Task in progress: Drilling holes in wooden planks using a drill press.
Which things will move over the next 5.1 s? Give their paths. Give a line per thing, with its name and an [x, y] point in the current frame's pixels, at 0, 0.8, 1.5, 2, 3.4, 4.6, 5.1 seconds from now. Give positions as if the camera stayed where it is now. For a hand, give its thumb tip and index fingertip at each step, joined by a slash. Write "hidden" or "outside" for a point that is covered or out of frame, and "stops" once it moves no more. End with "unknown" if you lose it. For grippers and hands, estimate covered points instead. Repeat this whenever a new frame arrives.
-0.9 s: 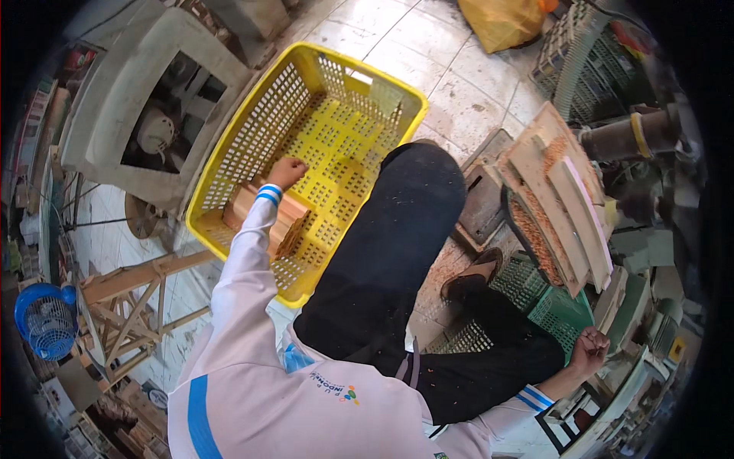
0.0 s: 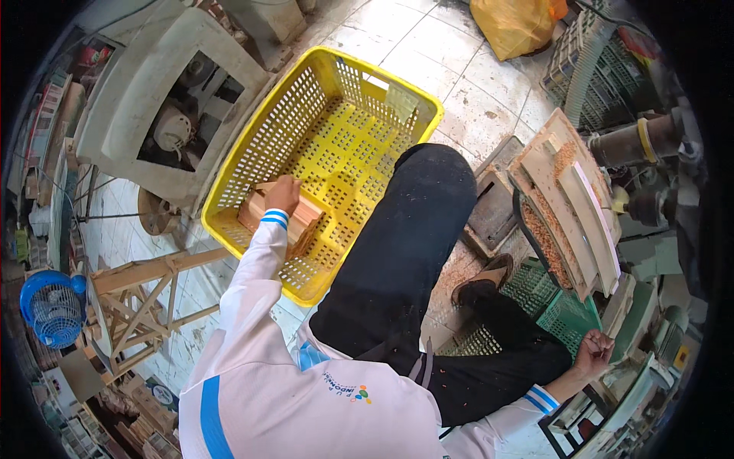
light wooden plank: [294, 203] [579, 198] [590, 225] [594, 216] [589, 211] stops
left hand: [298, 181]/[292, 182] [541, 93]/[551, 121] [561, 172]/[559, 166] [572, 192]/[581, 173] [580, 203]/[586, 189] stops
right hand: [612, 342]/[610, 344] [575, 273]/[601, 259] [597, 266]/[603, 259] [604, 266]/[613, 258] unknown

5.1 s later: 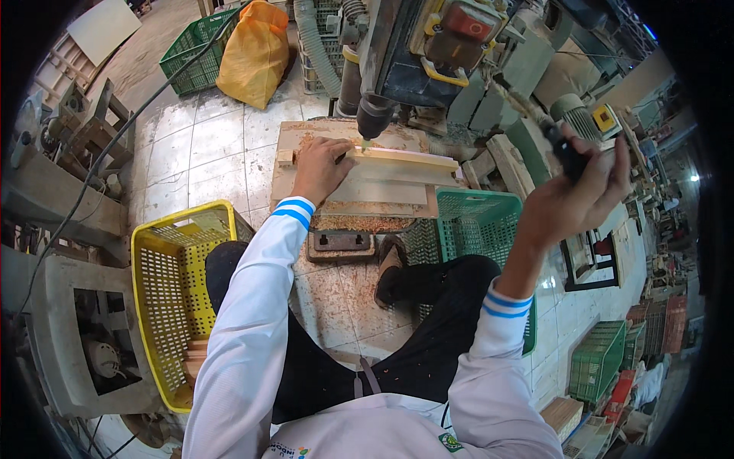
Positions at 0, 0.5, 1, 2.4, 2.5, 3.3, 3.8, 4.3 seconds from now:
light wooden plank: [368, 157] [369, 157] [369, 155] [352, 161] [352, 154] stops
drill press feed lever with black grip: [559, 140] [496, 168] [479, 162] [568, 32] [568, 32] [570, 8] [578, 18] [571, 133]
right hand: [603, 155]/[597, 136] [510, 199]/[508, 171] [494, 192]/[499, 163] [397, 168]/[398, 153] [397, 168]/[398, 153] unknown

